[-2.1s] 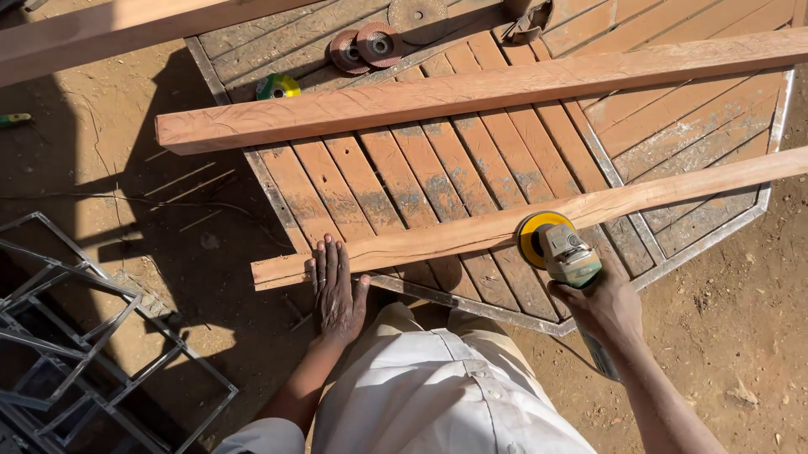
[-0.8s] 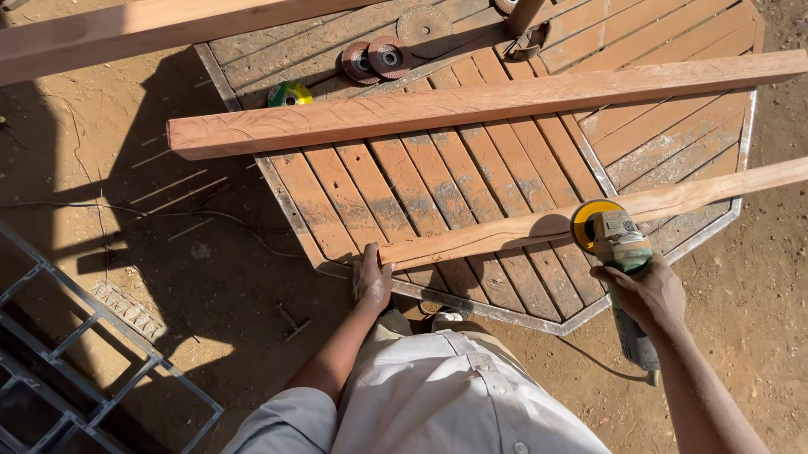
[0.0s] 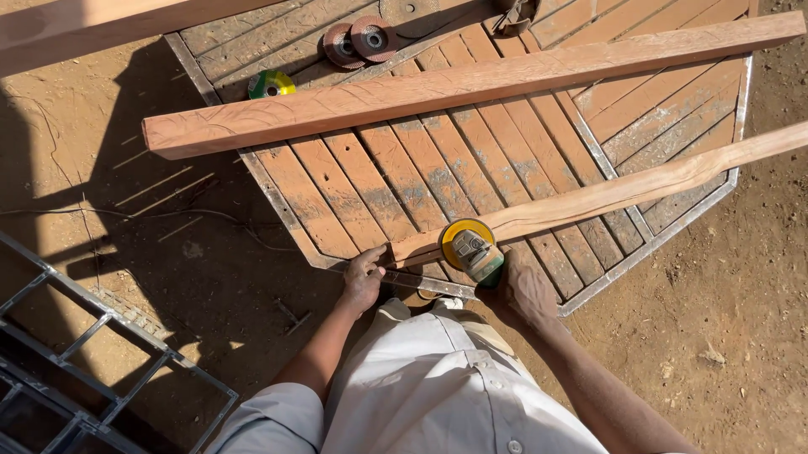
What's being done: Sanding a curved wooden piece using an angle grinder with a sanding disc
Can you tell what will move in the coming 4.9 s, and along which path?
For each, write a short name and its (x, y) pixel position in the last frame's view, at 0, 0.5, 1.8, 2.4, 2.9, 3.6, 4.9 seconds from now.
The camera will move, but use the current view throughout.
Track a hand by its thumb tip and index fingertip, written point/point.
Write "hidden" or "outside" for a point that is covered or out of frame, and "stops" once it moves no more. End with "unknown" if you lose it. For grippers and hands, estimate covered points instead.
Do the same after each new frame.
angle grinder with yellow sanding disc: (486, 265) (556, 251) (557, 258) (490, 276) (574, 255) (577, 216) (740, 188)
curved wooden piece: (663, 180) (666, 180) (657, 175) (654, 181) (661, 178) (673, 172) (678, 170)
left hand: (383, 267)/(385, 244) (401, 272)/(397, 230) (404, 273)/(402, 241) (393, 268)/(397, 240) (404, 273)/(398, 239) (407, 273)/(391, 246) (422, 261)/(403, 232)
right hand: (490, 276)/(504, 268) (535, 263)/(571, 259) (541, 278)/(574, 269) (486, 291)/(511, 285) (552, 270)/(589, 264) (551, 234)/(589, 227) (713, 197)/(744, 201)

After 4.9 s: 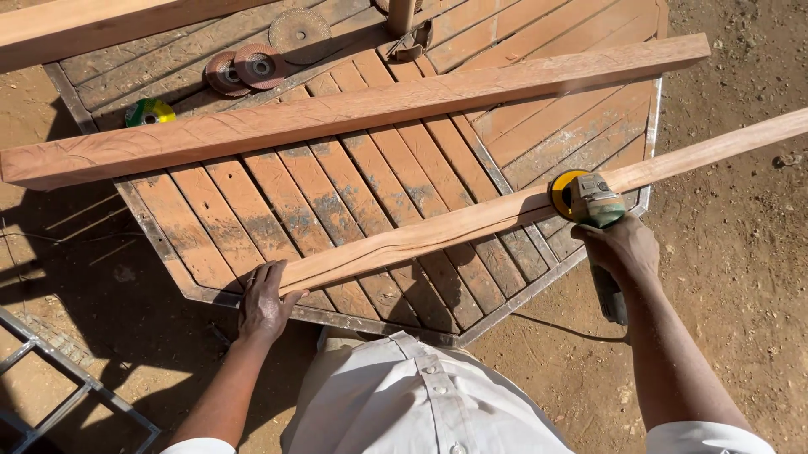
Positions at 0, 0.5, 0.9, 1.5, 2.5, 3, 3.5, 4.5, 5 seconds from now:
angle grinder with yellow sanding disc: (602, 221) (434, 272) (541, 222) (584, 247) (413, 293) (334, 305) (330, 296) (582, 206) (487, 209)
curved wooden piece: (562, 199) (562, 201) (568, 196) (568, 200) (504, 219) (494, 224) (506, 217) (517, 219) (490, 231)
left hand: (304, 293)/(286, 263) (302, 298)/(283, 267) (301, 297)/(283, 267) (301, 299)/(284, 269) (234, 286)/(261, 280) (215, 267)/(257, 265) (214, 267)/(256, 262) (218, 309)/(245, 288) (222, 316)/(248, 292)
right hand: (574, 230)/(610, 234) (463, 277)/(456, 262) (544, 243)/(552, 234) (562, 263)/(597, 260) (396, 321)/(432, 301) (353, 315)/(348, 277) (353, 296)/(354, 276) (559, 228)/(583, 226) (473, 232)/(487, 225)

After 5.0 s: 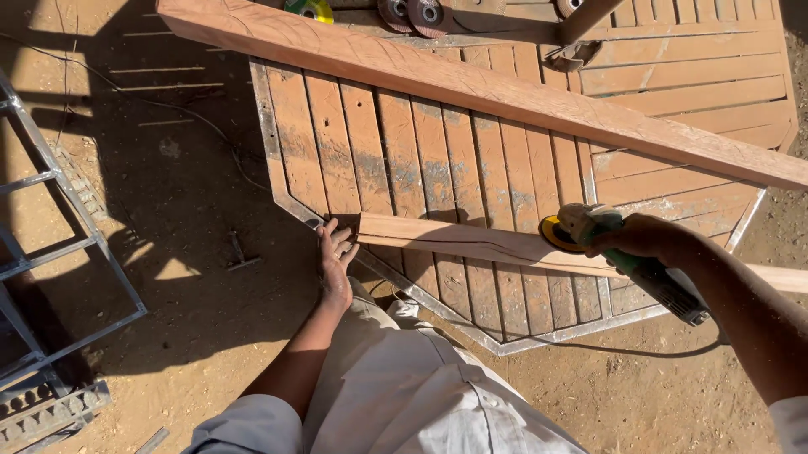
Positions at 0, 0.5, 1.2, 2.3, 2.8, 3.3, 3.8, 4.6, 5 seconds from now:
angle grinder with yellow sanding disc: (612, 240) (426, 199) (427, 200) (698, 256) (727, 256) (775, 263) outside outside outside
curved wooden piece: (612, 261) (532, 249) (636, 249) (639, 260) (643, 263) (655, 263) (650, 263) (622, 297) (641, 255)
left hand: (319, 233)/(336, 220) (303, 221)/(333, 215) (324, 216)/(306, 204) (588, 268)/(556, 224) (587, 264)/(556, 231) (598, 257)/(565, 231) (594, 259)/(557, 230) (531, 272)/(519, 271) (577, 176)/(544, 170)
right hand: (591, 255)/(601, 254) (405, 219)/(428, 214) (405, 224)/(434, 210) (665, 265)/(680, 267) (704, 273)/(705, 267) (757, 280)/(759, 273) outside outside outside

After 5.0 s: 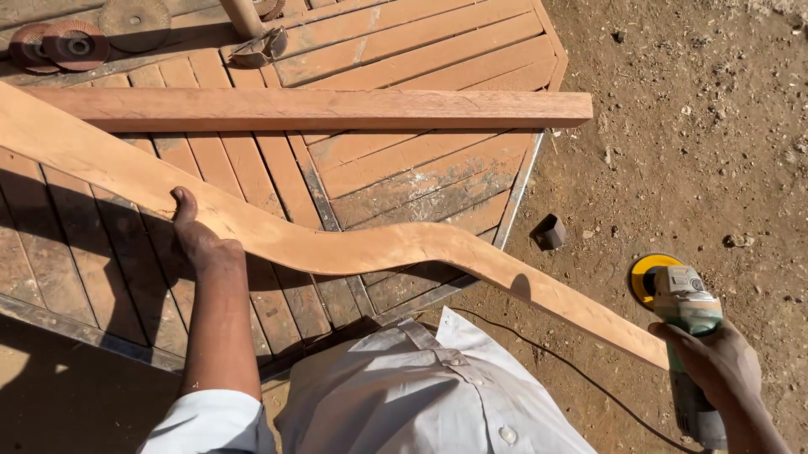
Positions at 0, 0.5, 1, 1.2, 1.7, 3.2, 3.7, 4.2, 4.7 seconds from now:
angle grinder with yellow sanding disc: (691, 320) (690, 372) (620, 310) (590, 305) (551, 321) (441, 239) (510, 224) (504, 227) (494, 223)
curved wooden piece: (366, 248) (290, 258) (234, 295) (238, 296) (232, 277) (114, 306) (131, 296) (139, 292) (137, 289)
left hand: (182, 185)/(188, 184) (70, 244)/(75, 265) (69, 328)/(62, 359) (212, 294)/(157, 268) (253, 300)/(222, 261) (340, 247)/(307, 214) (337, 248)/(306, 217) (333, 249)/(303, 219) (299, 259)/(288, 225)
right hand: (654, 327)/(684, 335) (653, 375)/(682, 389) (590, 321)/(617, 318) (563, 316)/(588, 309) (512, 322)/(531, 322) (431, 260)/(452, 243) (492, 239)/(513, 234) (490, 243)/(513, 236) (489, 238)/(505, 229)

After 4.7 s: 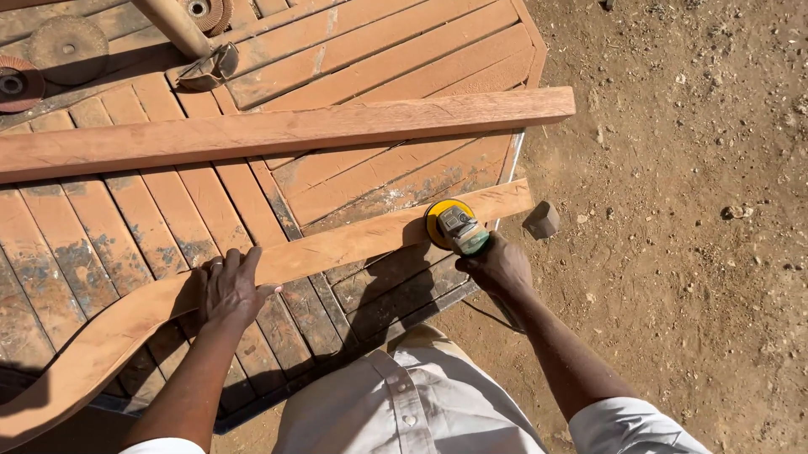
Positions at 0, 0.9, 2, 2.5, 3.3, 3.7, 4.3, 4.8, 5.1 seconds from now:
angle grinder with yellow sanding disc: (471, 241) (420, 249) (457, 258) (543, 242) (579, 243) (453, 245) (542, 219) (423, 248) (417, 245)
right hand: (465, 258)/(483, 246) (418, 272)/(436, 251) (443, 279)/(467, 263) (516, 261)/(542, 251) (554, 249)/(577, 259) (449, 267)/(466, 250) (518, 235)/(542, 234) (430, 273)/(443, 247) (419, 267)/(436, 245)

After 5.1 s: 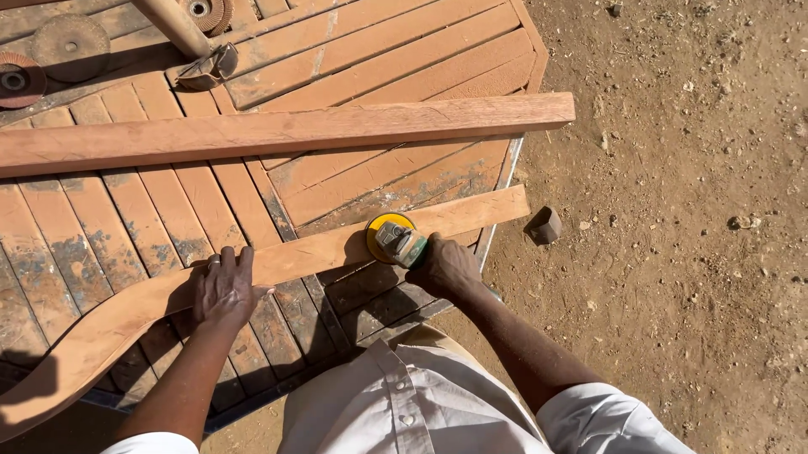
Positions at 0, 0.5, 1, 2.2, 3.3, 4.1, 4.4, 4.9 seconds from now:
angle grinder with yellow sanding disc: (410, 250) (549, 231) (385, 267) (390, 264) (192, 326) (355, 277) (158, 331) (351, 268)
curved wooden piece: (88, 348) (90, 346) (88, 347) (63, 362) (95, 352) (99, 348) (89, 353) (100, 345)
left hand: (266, 291)/(248, 262) (264, 292)/(247, 262) (265, 292)/(247, 263) (242, 298)/(214, 268) (97, 393)/(51, 370) stops
right hand: (412, 272)/(430, 251) (525, 244)/(553, 246) (402, 282)/(413, 266) (387, 291)/(406, 266) (186, 358)/(219, 322) (326, 302)/(370, 287) (150, 368)/(190, 326) (329, 294)/(347, 295)

